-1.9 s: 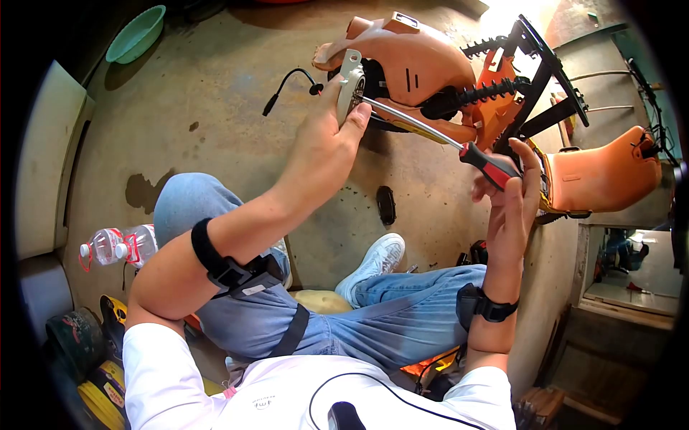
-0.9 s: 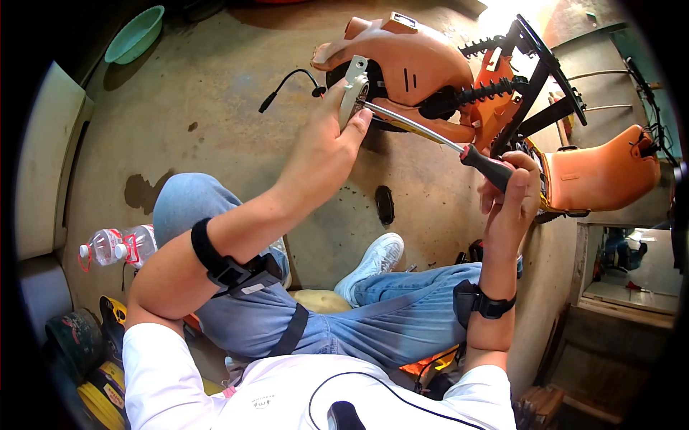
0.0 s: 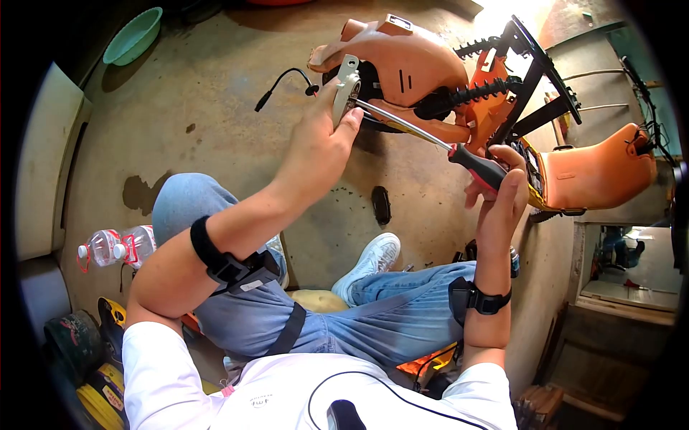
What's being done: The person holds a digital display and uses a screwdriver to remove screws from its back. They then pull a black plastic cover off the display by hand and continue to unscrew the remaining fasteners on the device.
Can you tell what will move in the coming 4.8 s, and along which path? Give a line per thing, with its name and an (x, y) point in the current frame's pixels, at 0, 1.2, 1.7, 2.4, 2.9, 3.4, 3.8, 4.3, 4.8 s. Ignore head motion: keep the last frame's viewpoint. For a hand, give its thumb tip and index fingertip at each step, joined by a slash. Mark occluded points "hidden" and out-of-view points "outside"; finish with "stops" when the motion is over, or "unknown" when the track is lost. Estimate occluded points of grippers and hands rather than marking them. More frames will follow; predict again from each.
digital display with white housing and cable: (347, 91) (348, 95) (345, 92) (342, 91) (340, 98) (344, 96) (337, 100) (327, 98) (350, 133)
red and black screwdriver: (446, 147) (447, 147) (444, 147) (411, 168) (379, 192) (371, 200) (382, 183) (456, 164) (476, 169)
left hand: (357, 107)/(356, 83) (357, 111)/(356, 89) (353, 107)/(355, 85) (362, 92)/(359, 100) (352, 103)/(342, 80) (361, 101)/(363, 107) (369, 108)/(361, 104) (359, 94)/(356, 81) (387, 103)/(391, 93)
right hand: (498, 168)/(493, 147) (508, 160)/(497, 148) (495, 166)/(481, 152) (419, 162)/(424, 158) (375, 194)/(384, 189) (366, 200)/(376, 194) (380, 182)/(388, 177) (505, 171)/(489, 169) (526, 178)/(505, 167)

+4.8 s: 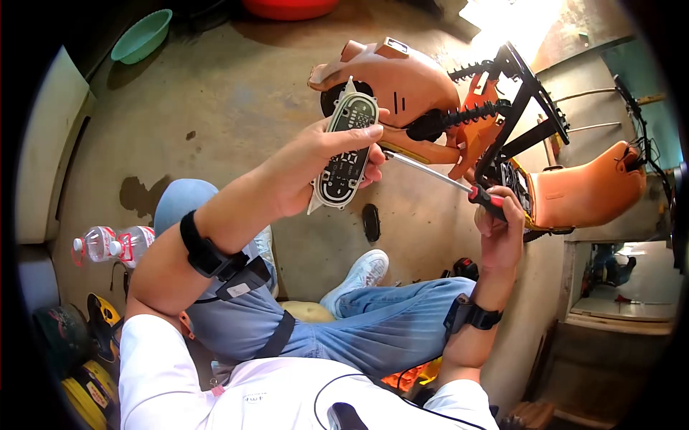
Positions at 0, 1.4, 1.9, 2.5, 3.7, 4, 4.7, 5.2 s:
digital display with white housing and cable: (346, 150) (354, 147) (327, 127) (320, 120) (319, 104) (323, 95) (334, 96) (334, 103)
red and black screwdriver: (461, 187) (459, 188) (448, 172) (435, 169) (440, 165) (438, 172) (437, 171) (438, 165)
left hand: (380, 125)/(384, 115) (389, 160)/(391, 119) (351, 101)/(348, 73) (341, 95)/(335, 63) (347, 94)/(335, 55) (360, 97)/(341, 54) (367, 111)/(350, 58) (362, 117)/(351, 73)
right hand: (508, 195)/(489, 186) (507, 197)/(488, 185) (500, 200)/(480, 180) (480, 198)/(466, 177) (491, 204)/(470, 186) (492, 212)/(473, 190) (490, 211)/(474, 190) (482, 203)/(490, 177)

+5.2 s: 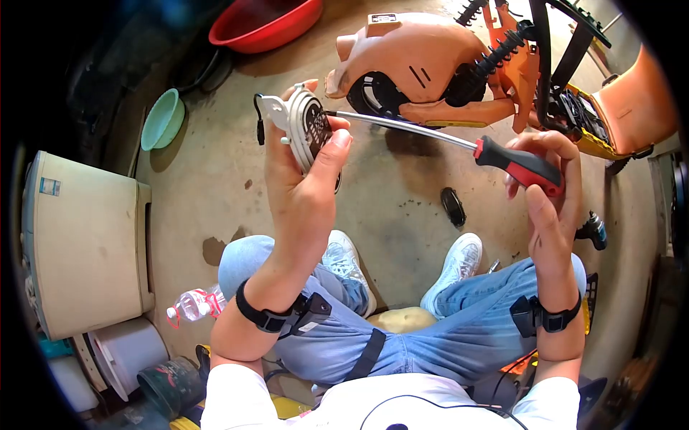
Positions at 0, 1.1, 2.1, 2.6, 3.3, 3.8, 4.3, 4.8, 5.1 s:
digital display with white housing and cable: (307, 131) (328, 137) (337, 151) (336, 155) (337, 139) stops
red and black screwdriver: (463, 144) (461, 144) (475, 155) (490, 152) (472, 151) (464, 148) stops
left hand: (342, 131)/(311, 88) (356, 145)/(337, 100) (364, 155)/(347, 114) (358, 150)/(341, 111) (377, 155)/(354, 109) (361, 150)/(344, 106) stops
right hand: (534, 178)/(537, 131) (553, 150)/(533, 130) (523, 154)/(527, 140) (532, 162)/(527, 140) (539, 145)/(520, 137) (535, 153)/(526, 125) (540, 156)/(529, 126) (542, 157)/(530, 129) (539, 163)/(528, 124)

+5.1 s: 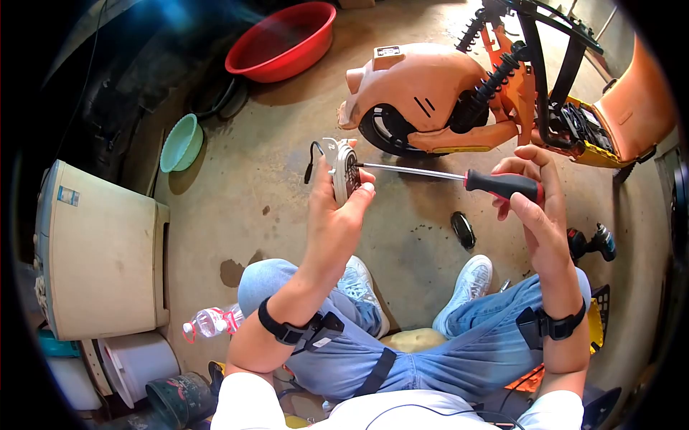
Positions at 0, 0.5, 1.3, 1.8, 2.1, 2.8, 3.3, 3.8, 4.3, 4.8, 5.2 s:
digital display with white housing and cable: (344, 173) (347, 174) (346, 177) (350, 176) (348, 171) (320, 161) hidden hidden hidden (319, 187) (333, 191)
red and black screwdriver: (458, 177) (461, 178) (462, 181) (463, 182) (459, 181) (466, 169) (437, 228) (430, 233) (430, 227) (457, 197) (483, 173)
left hand: (368, 181)/(353, 143) (368, 183)/(357, 144) (374, 183)/(357, 145) (377, 184)/(362, 147) (369, 180)/(360, 145) (344, 157)/(334, 131) (353, 174)/(346, 143) (352, 180)/(349, 144) (337, 191)/(333, 146) (327, 166)/(319, 143) (322, 154)/(332, 143)
right hand: (523, 186)/(516, 149) (539, 173)/(522, 148) (523, 189)/(522, 153) (520, 182)/(519, 160) (508, 189)/(507, 162) (521, 176)/(507, 154) (435, 231)/(438, 218) (432, 236)/(434, 225) (429, 227)/(432, 217) (492, 199)/(489, 191) (540, 194)/(529, 172)

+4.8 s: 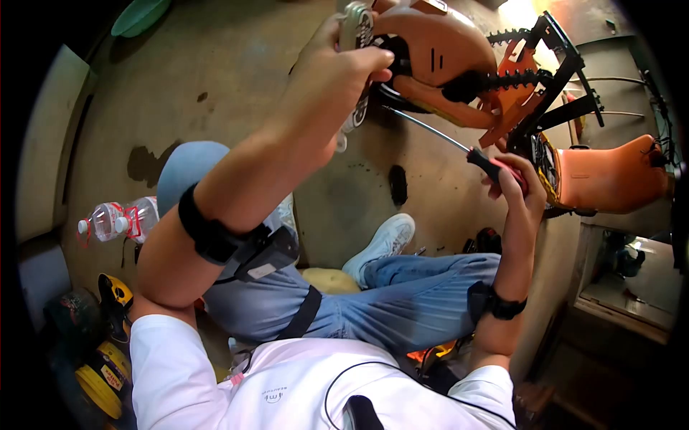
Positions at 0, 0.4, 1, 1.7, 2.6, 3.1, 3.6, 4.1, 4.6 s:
digital display with white housing and cable: (356, 64) (369, 77) (377, 78) (374, 78) (370, 70) (370, 57) (379, 57) (382, 51) (386, 47)
red and black screwdriver: (465, 149) (502, 142) (500, 146) (496, 144) (493, 140) (487, 166) (494, 172) (483, 170) (478, 169)
left hand: (398, 47)/(382, 24) (400, 32)/(386, 33) (421, 50)/(397, 29) (413, 50)/(394, 29) (411, 38)/(390, 17) (404, 35)/(388, 5) (408, 33)/outside (419, 44)/(411, 11) (425, 53)/(420, 34)
right hand: (502, 167)/(494, 159) (547, 183)/(536, 163) (546, 184)/(534, 163) (532, 183)/(534, 164) (544, 185)/(531, 161) (547, 194)/(533, 174) (558, 199)/(541, 177) (543, 200)/(531, 177) (538, 197)/(524, 177)

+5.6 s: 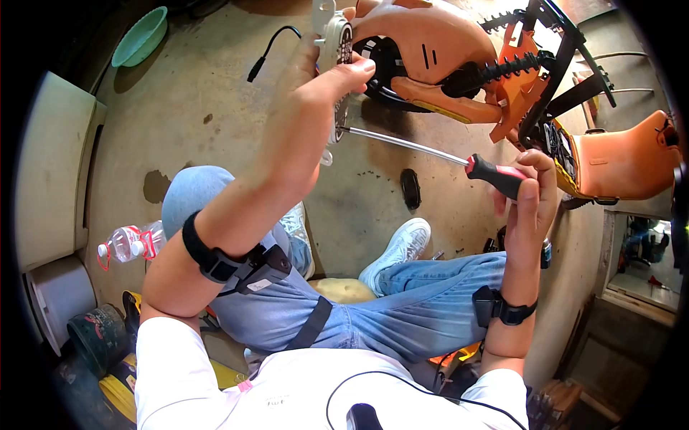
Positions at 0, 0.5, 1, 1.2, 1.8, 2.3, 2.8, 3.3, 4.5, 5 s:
digital display with white housing and cable: (339, 73) (341, 82) (337, 79) (341, 85) (337, 82) (342, 87) (341, 86) (339, 86) (337, 89) (340, 93)
left hand: (364, 62)/(360, 30) (369, 74)/(358, 36) (365, 72)/(359, 39) (366, 77)/(359, 44) (362, 75)/(355, 44) (367, 84)/(361, 53) (368, 83)/(361, 52) (365, 83)/(358, 52) (364, 85)/(356, 56) (366, 89)/(358, 59)
right hand: (526, 182)/(520, 151) (530, 179)/(523, 148) (523, 178)/(518, 143) (524, 178)/(511, 153) (529, 172)/(515, 141) (513, 176)/(512, 148) (505, 179)/(503, 145) (534, 180)/(520, 140) (530, 182)/(518, 139) (525, 180)/(521, 147)

